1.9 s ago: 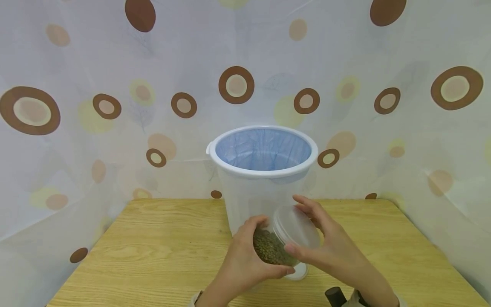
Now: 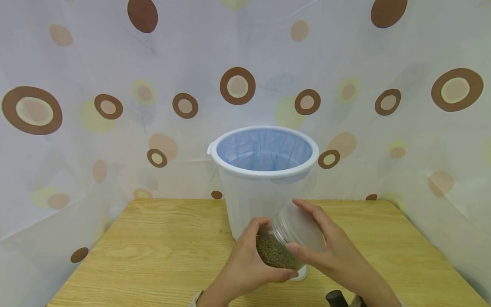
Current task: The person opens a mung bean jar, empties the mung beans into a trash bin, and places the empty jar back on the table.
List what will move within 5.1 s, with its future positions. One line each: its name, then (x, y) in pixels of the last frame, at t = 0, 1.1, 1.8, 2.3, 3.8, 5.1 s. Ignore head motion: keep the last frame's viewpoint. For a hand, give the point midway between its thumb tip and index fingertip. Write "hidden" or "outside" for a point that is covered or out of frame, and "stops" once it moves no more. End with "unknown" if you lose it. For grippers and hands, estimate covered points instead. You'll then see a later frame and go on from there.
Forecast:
clear plastic mung bean jar: (280, 243) (277, 235) (273, 239) (271, 242) (260, 247) (258, 243)
translucent plastic jar lid: (300, 229) (330, 211) (328, 240) (330, 252) (345, 261) hidden
left hand: (290, 242) (281, 235) (278, 238) (276, 240) (266, 243) (263, 241)
right hand: (294, 218) (324, 195) (326, 227) (330, 241) (344, 250) unknown

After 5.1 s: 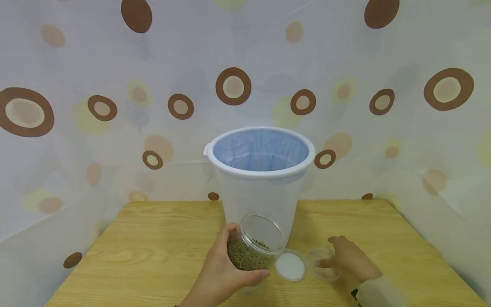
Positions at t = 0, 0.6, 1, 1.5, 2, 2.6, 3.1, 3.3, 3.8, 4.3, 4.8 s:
clear plastic mung bean jar: (255, 244) (254, 242) (254, 242) (257, 245) (257, 245) (240, 240) (194, 212) (186, 195) (198, 150) (205, 128) (223, 121)
left hand: (261, 242) (261, 239) (261, 239) (264, 241) (263, 240) (247, 234) (204, 206) (197, 192) (209, 152) (215, 130) (227, 124)

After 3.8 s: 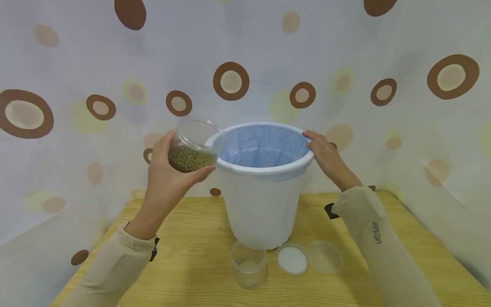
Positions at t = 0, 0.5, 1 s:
clear plastic mung bean jar: (195, 148) (202, 125) (220, 118)
left hand: (206, 150) (212, 127) (225, 121)

